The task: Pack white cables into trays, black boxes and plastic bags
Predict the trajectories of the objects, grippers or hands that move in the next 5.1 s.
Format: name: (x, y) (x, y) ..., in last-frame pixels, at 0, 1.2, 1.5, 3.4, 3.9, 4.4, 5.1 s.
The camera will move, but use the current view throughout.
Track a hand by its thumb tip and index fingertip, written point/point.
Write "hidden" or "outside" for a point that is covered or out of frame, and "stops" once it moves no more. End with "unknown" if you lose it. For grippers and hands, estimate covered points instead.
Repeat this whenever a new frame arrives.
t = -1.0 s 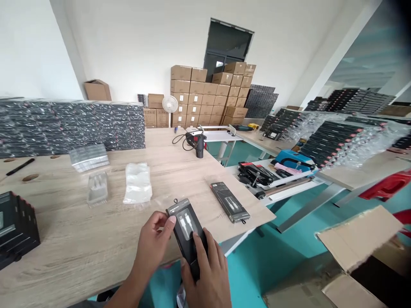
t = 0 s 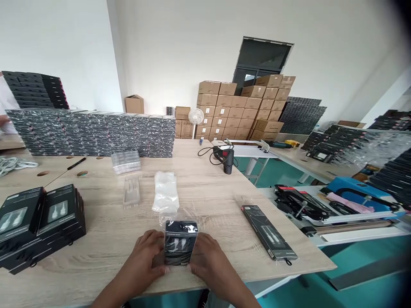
black cable box with window: (180, 243) (181, 243) (181, 244) (255, 240) (257, 220) (267, 228) (267, 228)
clear plastic bag: (180, 235) (180, 240) (181, 241) (254, 237) (256, 218) (265, 225) (265, 225)
left hand: (170, 266)/(173, 248) (162, 244)/(171, 231) (162, 242)/(172, 232) (190, 284)/(196, 278) unknown
right hand: (188, 263)/(186, 239) (195, 246)/(190, 225) (196, 246)/(188, 232) (249, 244)/(249, 232) (254, 233)/(259, 228) unknown

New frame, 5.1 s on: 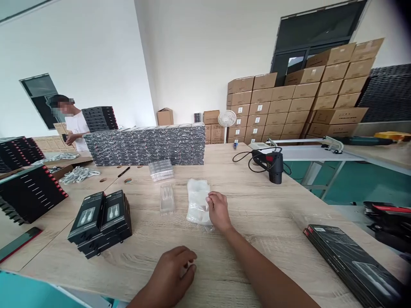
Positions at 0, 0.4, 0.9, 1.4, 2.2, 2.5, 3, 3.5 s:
clear plastic bag: (200, 205) (191, 221) (189, 238) (190, 238) (183, 239) (183, 236) (171, 231) (172, 220)
black cable box with window: (114, 210) (114, 210) (114, 210) (114, 210) (114, 210) (114, 210) (114, 210) (131, 212)
left hand: (190, 266)/(198, 262) (186, 239)/(189, 233) (182, 250)/(186, 249) (181, 250)/(186, 253) (172, 246)/(176, 242) (176, 254)/(184, 249) (173, 263)/(178, 263) (175, 261)/(181, 255)
right hand: (207, 197)/(205, 200) (195, 232)/(193, 238) (194, 245)/(191, 252) (200, 248)/(196, 252) (195, 260)/(190, 262) (195, 252)/(186, 242) (135, 232)/(129, 221) (146, 220)/(137, 211)

